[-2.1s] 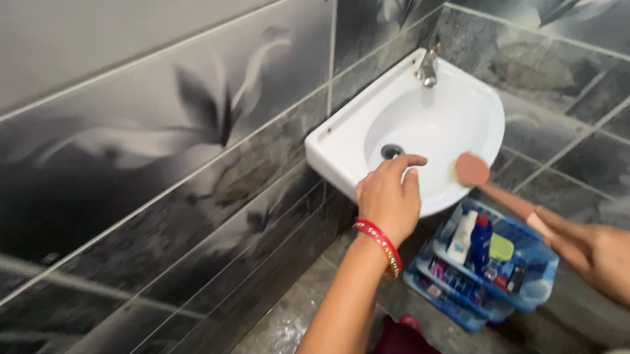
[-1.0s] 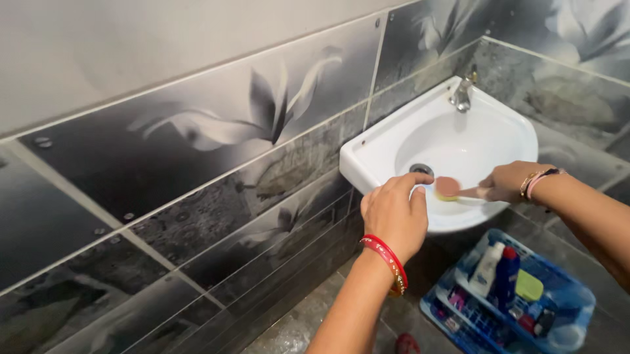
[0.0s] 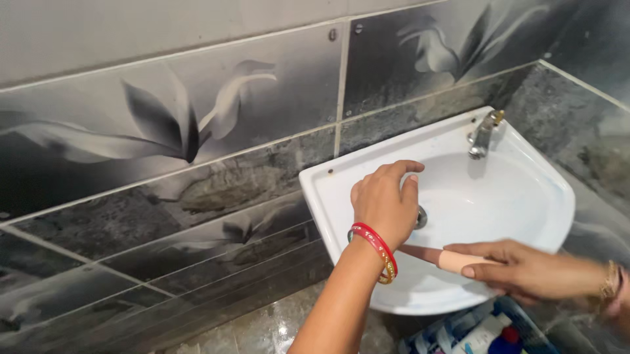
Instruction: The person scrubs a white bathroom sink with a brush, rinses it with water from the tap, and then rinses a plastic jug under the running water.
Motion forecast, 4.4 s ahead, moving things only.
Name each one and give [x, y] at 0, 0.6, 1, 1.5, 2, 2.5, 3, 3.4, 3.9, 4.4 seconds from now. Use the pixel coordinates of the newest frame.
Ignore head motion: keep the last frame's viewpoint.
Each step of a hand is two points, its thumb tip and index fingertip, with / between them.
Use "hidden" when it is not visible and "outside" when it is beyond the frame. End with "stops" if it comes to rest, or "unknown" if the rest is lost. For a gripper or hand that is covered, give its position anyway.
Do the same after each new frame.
pink scrub brush with yellow bristles: [429, 256] [422, 223] [429, 197] [405, 207] [425, 194] [414, 220] [523, 222] [475, 242] [523, 259] [578, 211]
left hand: [411, 179]/[419, 170] [388, 172]/[395, 164] [376, 179]/[386, 169] [347, 187]/[358, 177] [338, 196]/[351, 187] [396, 187]/[408, 179] [430, 179]/[440, 172] [412, 178]/[421, 170] [406, 172]/[417, 164] [441, 172]/[455, 166]
right hand: [463, 263]/[447, 250] [447, 271]/[454, 242] [450, 246]/[445, 209] [423, 256]/[419, 221] [436, 238]/[437, 204] [438, 269]/[422, 223] [547, 240]/[536, 224] [498, 253]/[531, 271] [552, 293]/[537, 270] [607, 255]/[608, 222]

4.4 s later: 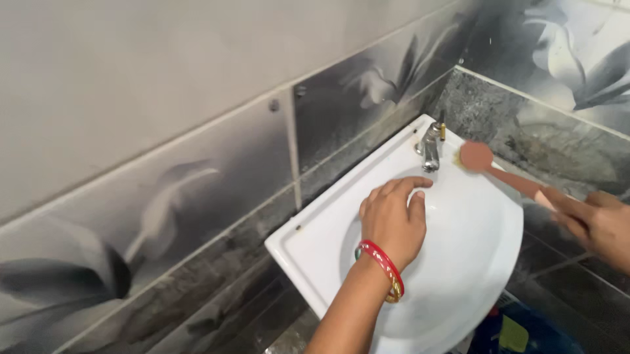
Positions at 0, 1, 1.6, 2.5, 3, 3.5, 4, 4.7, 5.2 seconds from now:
pink scrub brush with yellow bristles: [523, 185] [544, 253] [483, 298] [449, 259] [405, 267] [413, 231] [429, 211] [388, 238] [456, 202]
left hand: [419, 196]/[428, 186] [456, 218]/[464, 207] [358, 287]/[372, 272] [332, 270]/[345, 254] [344, 210]/[352, 196] [365, 193]/[370, 177] [376, 193]/[380, 180] [342, 220]/[353, 207] [360, 242]/[370, 228]
right hand: [556, 219]/[549, 190] [597, 300]/[573, 264] [498, 329]/[529, 330] [465, 272]/[447, 252] [442, 284]/[431, 268] [445, 271]/[443, 240] [447, 250]/[441, 218] [422, 286]/[417, 254] [469, 245]/[475, 210]

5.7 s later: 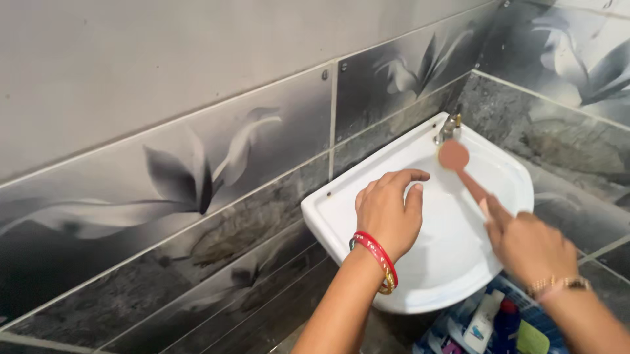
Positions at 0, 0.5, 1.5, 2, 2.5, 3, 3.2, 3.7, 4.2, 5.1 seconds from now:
pink scrub brush with yellow bristles: [474, 190] [480, 192] [486, 167] [486, 184] [477, 185] [456, 182] [449, 162] [447, 166] [387, 233] [511, 247]
left hand: [417, 188]/[425, 179] [443, 190]/[451, 182] [447, 185]/[453, 178] [460, 187]/[466, 181] [439, 180]/[445, 171] [408, 185]/[415, 175] [407, 187]/[413, 178] [396, 193]/[403, 186] [369, 200]/[378, 189] [400, 221]/[407, 211]
right hand: [489, 230]/[489, 202] [495, 231]/[495, 200] [497, 211]/[500, 181] [499, 228]/[498, 196] [500, 224]/[490, 192] [477, 214]/[472, 189] [456, 187]/[459, 165] [451, 185]/[457, 170] [400, 270]/[396, 231] [546, 274]/[527, 250]

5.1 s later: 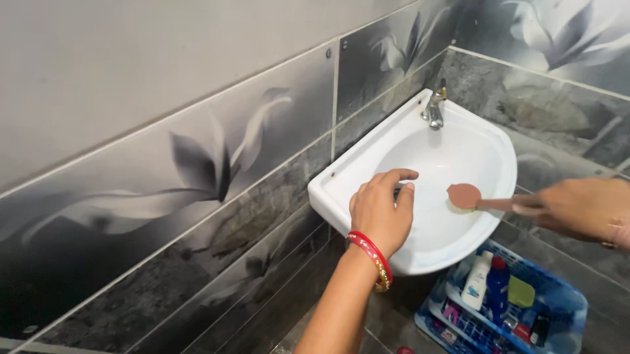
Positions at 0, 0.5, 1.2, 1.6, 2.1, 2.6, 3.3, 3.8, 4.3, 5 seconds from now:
pink scrub brush with yellow bristles: [503, 205] [493, 155] [490, 221] [479, 202] [438, 177] [435, 163] [421, 213] [432, 227] [460, 215] [508, 178]
left hand: [410, 186]/[415, 176] [435, 162]/[437, 156] [462, 142]/[462, 137] [438, 147]/[438, 141] [402, 160]/[403, 151] [389, 172]/[395, 164] [403, 157]/[409, 149] [416, 149]/[419, 142] [429, 147]/[432, 140] [435, 158]/[439, 151]
right hand: [537, 224]/[517, 205] [514, 158]/[502, 156] [546, 223]/[507, 213] [505, 208]/[495, 204] [453, 187]/[442, 193] [449, 171]/[443, 178] [453, 218]/[437, 222] [462, 225]/[442, 228] [499, 217]/[480, 209] [528, 194]/[521, 189]

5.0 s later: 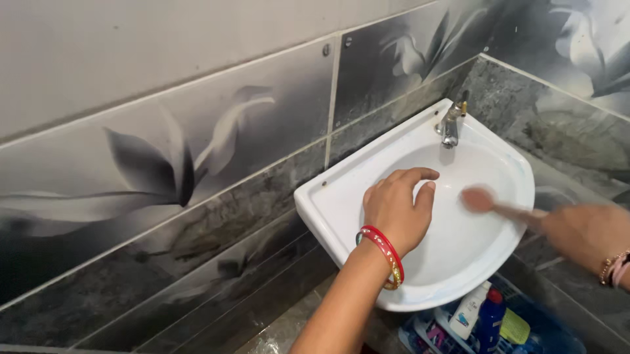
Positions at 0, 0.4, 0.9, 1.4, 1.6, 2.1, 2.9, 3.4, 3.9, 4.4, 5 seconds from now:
pink scrub brush with yellow bristles: [515, 213] [517, 227] [505, 200] [454, 190] [424, 216] [410, 221] [440, 170] [438, 167] [441, 164] [431, 152] [399, 153]
left hand: [429, 185]/[435, 178] [434, 190]/[441, 185] [442, 183]/[446, 175] [432, 173]/[432, 165] [421, 175]/[422, 166] [391, 175]/[394, 167] [371, 181]/[378, 173] [413, 192]/[415, 183] [454, 191]/[435, 180] [437, 177]/[419, 171] [391, 168]/[379, 163]
right hand: [534, 235]/[528, 227] [552, 246]/[517, 226] [523, 222]/[490, 208] [470, 195]/[447, 198] [449, 226]/[439, 233] [444, 240]/[432, 235] [443, 202]/[453, 174] [444, 192]/[447, 168] [446, 191]/[451, 167] [446, 190]/[434, 173] [400, 178]/[399, 164]

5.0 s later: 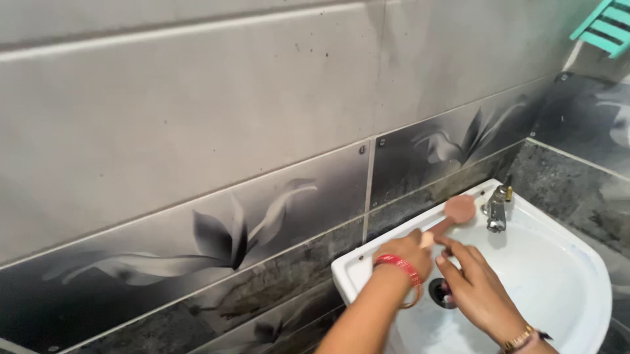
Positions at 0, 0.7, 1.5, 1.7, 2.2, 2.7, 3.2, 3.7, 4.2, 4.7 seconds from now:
pink scrub brush with yellow bristles: [437, 230] [383, 260] [433, 231] [434, 232] [448, 233] [451, 229] [421, 257] [522, 320] [500, 344] [502, 353]
left hand: [429, 246]/[418, 239] [362, 278]/[367, 268] [424, 246]/[414, 233] [426, 249]/[417, 235] [444, 260]/[430, 244] [450, 255]/[433, 243] [428, 289]/[406, 278] [516, 296]/[497, 291] [499, 294]/[487, 277] [497, 302]/[486, 285]
right hand: [437, 258]/[438, 242] [386, 280]/[385, 265] [424, 234]/[420, 231] [426, 243]/[421, 237] [441, 241]/[434, 240] [442, 240]/[433, 235] [422, 266]/[406, 263] [564, 351]/[537, 318] [516, 350]/[524, 347] outside/[522, 349]

